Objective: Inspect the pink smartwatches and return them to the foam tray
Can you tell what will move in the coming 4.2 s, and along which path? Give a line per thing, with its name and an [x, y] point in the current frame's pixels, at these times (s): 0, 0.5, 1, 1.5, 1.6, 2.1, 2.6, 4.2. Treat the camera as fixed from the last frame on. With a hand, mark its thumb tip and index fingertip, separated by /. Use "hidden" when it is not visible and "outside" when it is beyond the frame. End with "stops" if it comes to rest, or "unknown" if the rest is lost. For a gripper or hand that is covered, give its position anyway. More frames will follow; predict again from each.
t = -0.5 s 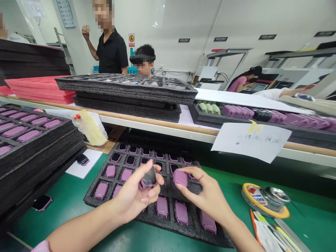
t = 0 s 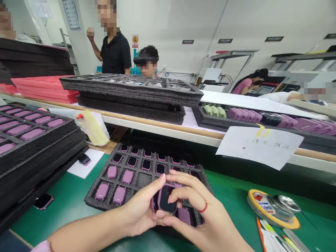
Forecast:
pink smartwatch: [167, 200] [168, 201] [169, 205] [171, 211] [176, 213] [181, 175] hidden hidden
pink smartwatch: [155, 202] [154, 205] [154, 207] [157, 203] [158, 202] [144, 182] [161, 190] [173, 210]
left hand: [168, 173]/[175, 199] [166, 174]/[184, 199] [166, 175]/[184, 203] [172, 187]/[172, 205] [171, 185]/[172, 203] [157, 164]/[154, 174] [162, 164]/[174, 190] [172, 186]/[174, 201]
right hand: [168, 210]/[174, 201] [212, 184]/[210, 194] unknown

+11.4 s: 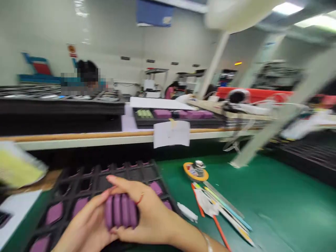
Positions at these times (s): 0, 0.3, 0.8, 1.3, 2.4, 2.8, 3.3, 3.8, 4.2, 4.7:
pink smartwatch: [133, 211] [132, 212] [134, 218] [132, 224] [129, 215] [132, 226] [135, 227] [137, 220] [135, 219] [134, 219]
pink smartwatch: [125, 211] [125, 214] [127, 219] [125, 224] [122, 219] [124, 226] [129, 231] [129, 221] [128, 218] [126, 218]
pink smartwatch: [117, 211] [118, 214] [120, 220] [117, 225] [114, 223] [115, 231] [121, 236] [121, 222] [119, 217] [118, 217]
pink smartwatch: [109, 212] [109, 217] [111, 224] [108, 227] [105, 227] [106, 238] [111, 249] [111, 224] [110, 220] [109, 220]
right hand: [110, 238]/[106, 177] [118, 225]/[113, 176] [118, 224]/[116, 177] outside/[115, 180] [123, 220]/[113, 193] [139, 194]/[125, 166] outside/[115, 180] [114, 241]/[123, 174] [114, 229]/[115, 180] [112, 227]/[121, 172]

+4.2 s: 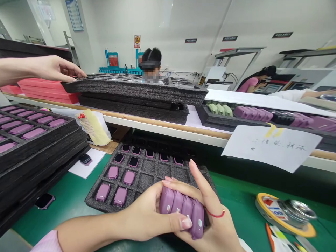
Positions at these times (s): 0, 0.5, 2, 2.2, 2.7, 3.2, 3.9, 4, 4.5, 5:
pink smartwatch: [197, 219] [195, 218] [203, 224] [203, 224] [197, 224] [189, 223] [195, 232] [194, 230] [194, 227] [199, 224]
pink smartwatch: [187, 211] [185, 211] [192, 219] [192, 218] [186, 215] [180, 218] [184, 229] [184, 228] [184, 225] [188, 221]
pink smartwatch: [177, 204] [176, 204] [182, 213] [182, 212] [176, 209] [170, 213] [173, 228] [173, 227] [174, 225] [177, 218]
pink smartwatch: [166, 201] [166, 200] [170, 205] [170, 203] [166, 205] [160, 208] [162, 227] [162, 226] [164, 225] [167, 219]
left hand: [195, 222]/[191, 197] [185, 222]/[184, 187] [186, 217]/[191, 191] [184, 215]/[188, 190] [191, 225]/[186, 192] [197, 250]/[190, 196] [189, 251]/[200, 211] [190, 251]/[200, 211] [191, 245]/[198, 207] [191, 244]/[192, 188]
right hand: [168, 211]/[180, 169] [168, 208]/[192, 164] [175, 211]/[185, 173] [174, 211]/[193, 168] [168, 214]/[192, 169] [167, 231]/[186, 186] [212, 203]/[182, 163] [201, 221]/[174, 173] [194, 198]/[166, 173] [163, 226]/[190, 163]

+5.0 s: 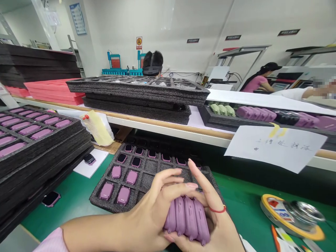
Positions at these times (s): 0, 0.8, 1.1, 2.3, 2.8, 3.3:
pink smartwatch: [201, 221] [183, 203] [181, 207] [180, 210] [180, 209] [197, 169]
pink smartwatch: [191, 218] [171, 202] [168, 204] [167, 205] [165, 205] [158, 180]
pink smartwatch: [180, 216] [163, 199] [162, 200] [160, 200] [160, 202] [153, 186]
pink smartwatch: [170, 216] [157, 195] [156, 196] [154, 196] [155, 197] [148, 187]
left hand: [193, 241]/[194, 186] [177, 192]/[191, 194] [169, 190]/[189, 197] [167, 197]/[185, 195] [167, 187]/[186, 193] [159, 165]/[164, 172]
right hand: [166, 224]/[192, 162] [181, 215]/[184, 203] [216, 198]/[216, 198] unknown

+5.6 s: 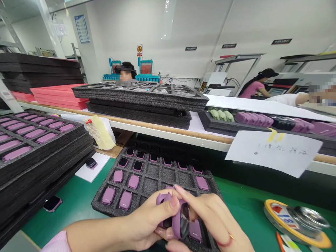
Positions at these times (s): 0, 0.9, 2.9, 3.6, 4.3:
pink smartwatch: [181, 219] [184, 174] [186, 180] [186, 180] hidden
pink smartwatch: [165, 208] [159, 186] [179, 217] [157, 182] [148, 183]
pink smartwatch: [160, 204] [154, 196] [163, 208] [136, 166] [172, 199]
left hand: [178, 195]/[182, 210] [159, 169]/[168, 182] [179, 197]/[182, 207] [137, 146]/[147, 155] [171, 171]/[187, 199]
right hand: [172, 233]/[177, 195] [184, 176]/[182, 169] unknown

